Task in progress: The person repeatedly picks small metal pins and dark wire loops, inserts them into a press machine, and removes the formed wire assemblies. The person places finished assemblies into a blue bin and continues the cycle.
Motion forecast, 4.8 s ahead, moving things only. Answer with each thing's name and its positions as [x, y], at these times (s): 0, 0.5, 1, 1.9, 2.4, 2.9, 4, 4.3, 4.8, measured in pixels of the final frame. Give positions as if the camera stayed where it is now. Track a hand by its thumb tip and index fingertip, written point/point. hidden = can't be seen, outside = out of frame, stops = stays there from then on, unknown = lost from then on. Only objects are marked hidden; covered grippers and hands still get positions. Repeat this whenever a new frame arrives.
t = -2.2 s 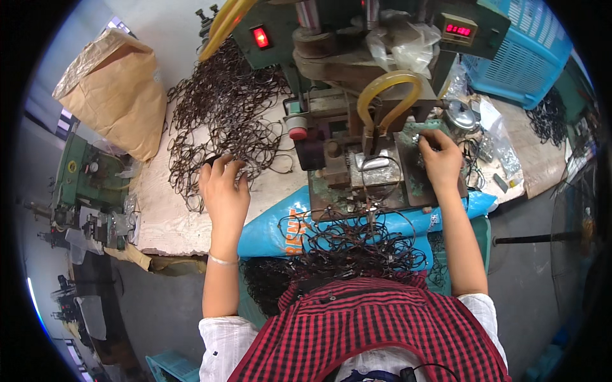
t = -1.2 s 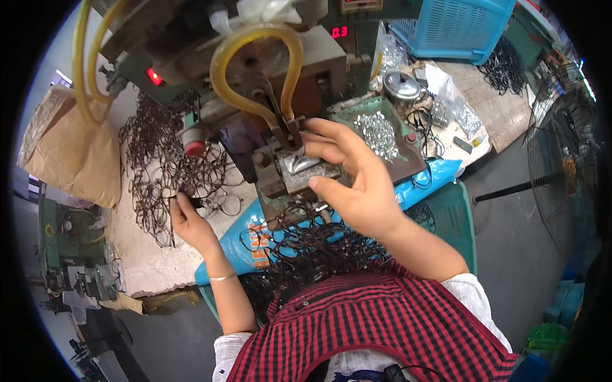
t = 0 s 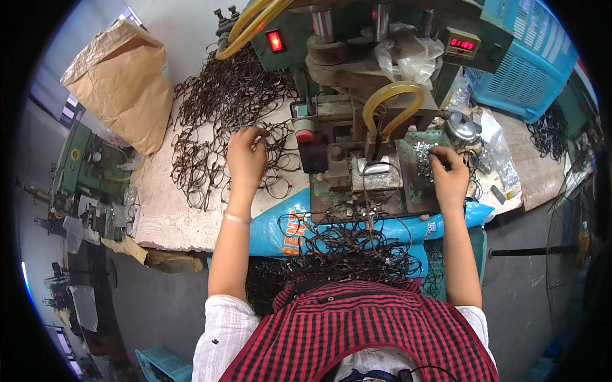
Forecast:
dark eyeglass frame: hidden [249, 145] [270, 122] [379, 193] [379, 193] [379, 193] hidden hidden hidden
dark eyeglass frame: hidden hidden hidden hidden hidden [259, 162] [388, 195] [378, 195] [378, 195]
left hand: [258, 144]/[264, 138] [246, 145]/[247, 141] [270, 127]/[263, 116] [317, 203]/[318, 196] [285, 138]/[275, 132] [248, 155]/[245, 153] [375, 216]/[374, 220] [293, 203]/[294, 194] [272, 171]/[274, 162]
right hand: [433, 158]/[434, 152] [398, 161]/[399, 147] [373, 160]/[386, 130] [437, 167]/[436, 161] [442, 177]/[442, 171] [389, 156]/[391, 144] [417, 171]/[417, 161] [438, 158]/[440, 152] [424, 171]/[424, 164]

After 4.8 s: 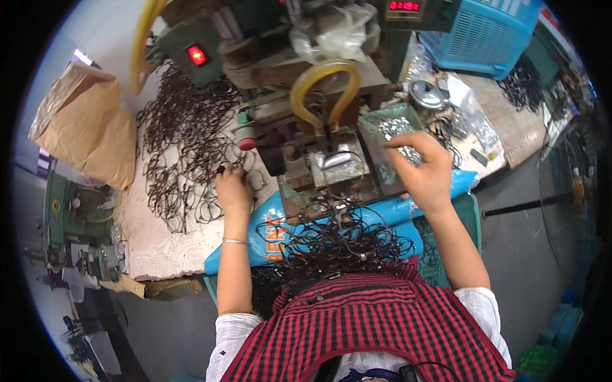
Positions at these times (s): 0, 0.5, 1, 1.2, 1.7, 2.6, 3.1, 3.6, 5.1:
dark eyeglass frame: [234, 177] [204, 174] [333, 196] [354, 188] [340, 196] [340, 196] hidden hidden hidden
dark eyeglass frame: hidden hidden hidden hidden hidden [220, 177] [244, 177] [350, 186] hidden
left hand: [244, 178]/[244, 169] [213, 184]/[199, 180] [320, 211]/[316, 211] [343, 210]/[342, 215] [260, 209]/[256, 201] [220, 174]/[216, 170] [266, 186]/[245, 181] [337, 216]/[339, 209] [217, 154]/[200, 147]
right hand: [394, 150]/[392, 144] [342, 146]/[350, 119] [404, 146]/[407, 137] [408, 141]/[412, 136] [409, 137]/[409, 130] [346, 144]/[353, 119] [374, 153]/[377, 130] [410, 138]/[413, 136] [336, 149]/[344, 120]

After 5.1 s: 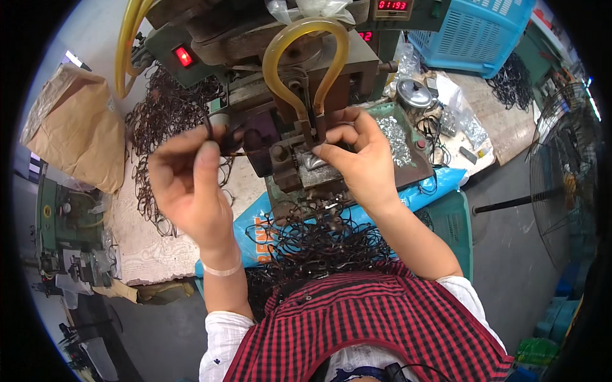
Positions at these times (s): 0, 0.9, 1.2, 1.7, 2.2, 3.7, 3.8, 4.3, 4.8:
dark eyeglass frame: [206, 136] [337, 181] [334, 181] [334, 181] hidden hidden hidden hidden hidden
dark eyeglass frame: hidden hidden hidden hidden [209, 201] [330, 184] [330, 184] [330, 184] hidden
dark eyeglass frame: hidden hidden hidden hidden hidden hidden hidden [193, 181] [204, 149]
bunch of dark eyeglass frames: [320, 244] [320, 244] [323, 250] [328, 265] stops
left hand: [202, 158]/[184, 152] [320, 212]/[318, 209] [361, 268]/[359, 248] [256, 289]/[249, 276] [216, 216]/[214, 205] [207, 170]/[210, 159] [210, 165]/[214, 157] [194, 176]/[195, 171] [207, 161]/[187, 159]
right hand: [320, 150]/[328, 120] [396, 137]/[399, 133] [391, 139]/[391, 130] [373, 149]/[372, 137] [318, 149]/[328, 117] [377, 132]/[380, 129] [377, 131]/[379, 128] [338, 143]/[340, 132] [326, 154]/[332, 121]

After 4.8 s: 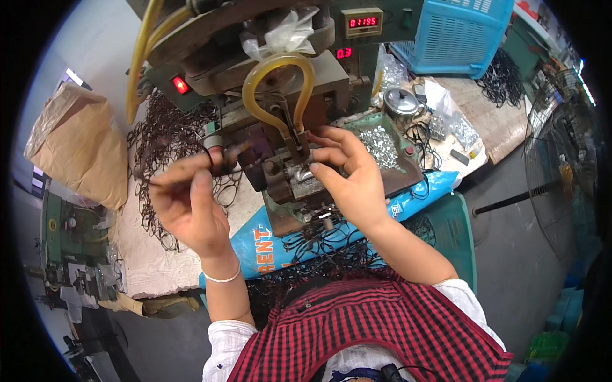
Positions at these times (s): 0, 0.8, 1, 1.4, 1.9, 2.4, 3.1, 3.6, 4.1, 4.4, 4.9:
dark eyeglass frame: [206, 164] [325, 193] [322, 197] [322, 197] [322, 197] hidden hidden hidden hidden hidden hidden
dark eyeglass frame: hidden hidden hidden hidden [200, 208] [181, 216] [324, 196] [322, 200] [318, 199] stops
bunch of dark eyeglass frames: [320, 265] [320, 265] [320, 265] [320, 265] [320, 265] [320, 265] [320, 265] [320, 265] [341, 255] [328, 259] [328, 259]
left hand: [209, 175]/[191, 173] [315, 225]/[317, 220] [216, 204]/[212, 198] [193, 192]/[193, 191] [199, 200]/[196, 191] [203, 215]/[149, 198] [317, 218]/[318, 221] [318, 221]/[319, 217] [331, 243]/[310, 217] [253, 259]/[251, 240] [211, 202]/[208, 202]
right hand: [317, 166]/[322, 134] [385, 149]/[385, 145] [379, 153]/[380, 149] [378, 152]/[378, 147] [336, 146]/[335, 139] [312, 162]/[322, 129] [375, 140]/[375, 129] [366, 146]/[368, 141] [373, 139]/[375, 133] [383, 159]/[381, 151] [317, 159]/[323, 126]

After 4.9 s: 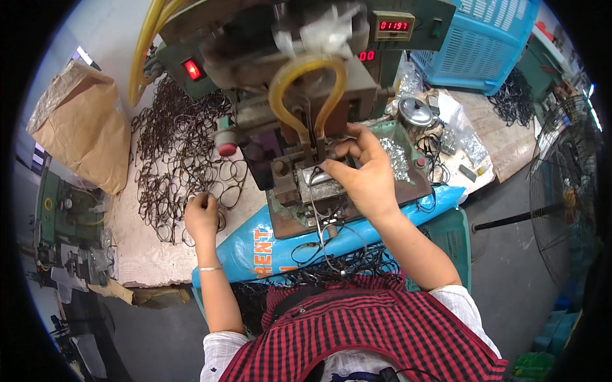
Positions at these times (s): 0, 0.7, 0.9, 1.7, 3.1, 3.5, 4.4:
dark eyeglass frame: [206, 207] [207, 145] [211, 127] [333, 201] [325, 199] hidden hidden
dark eyeglass frame: hidden hidden hidden hidden [227, 206] [223, 152] [217, 135]
left hand: [211, 198]/[208, 197] [203, 150]/[198, 138] [200, 140]/[197, 131] [324, 230]/[330, 228] [217, 195]/[214, 194] [221, 157]/[199, 156] [213, 157]/[196, 149]
right hand: [326, 164]/[334, 130] [317, 173]/[332, 129] [319, 167]/[335, 130] [396, 158]/[400, 153] [373, 150]/[372, 145] [320, 169]/[328, 136] [334, 164]/[331, 153]

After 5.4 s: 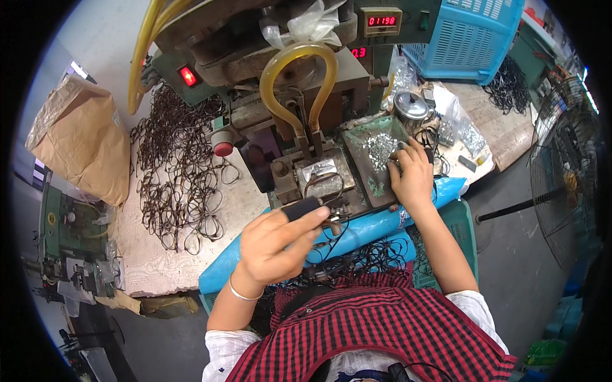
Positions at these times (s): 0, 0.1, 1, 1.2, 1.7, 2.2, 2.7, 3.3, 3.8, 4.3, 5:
dark eyeglass frame: [323, 210] [332, 200] [324, 196] [324, 196] [324, 196] hidden hidden hidden hidden hidden hidden
dark eyeglass frame: hidden hidden hidden hidden [181, 165] [257, 230] [337, 199] [329, 197] [329, 197] hidden hidden
dark eyeglass frame: hidden hidden hidden hidden hidden hidden hidden hidden [206, 217] [188, 152] [336, 200]
left hand: [310, 228]/[305, 234] [323, 227]/[316, 232] [221, 143]/[206, 137] [224, 162]/[215, 151] [185, 164]/[181, 155] [253, 224]/[255, 211] [344, 222]/[352, 211] [193, 240]/[181, 235] [208, 213]/[201, 207] [195, 160]/[204, 132] [328, 198]/[353, 207]
right hand: [395, 162]/[398, 153] [392, 154]/[397, 149] [379, 147]/[379, 140] [390, 159]/[391, 154] [324, 164]/[331, 132] [389, 158]/[391, 149] [381, 155]/[383, 148] [390, 144]/[390, 138] [346, 153]/[345, 137] [317, 165]/[323, 132] [392, 148]/[393, 143]

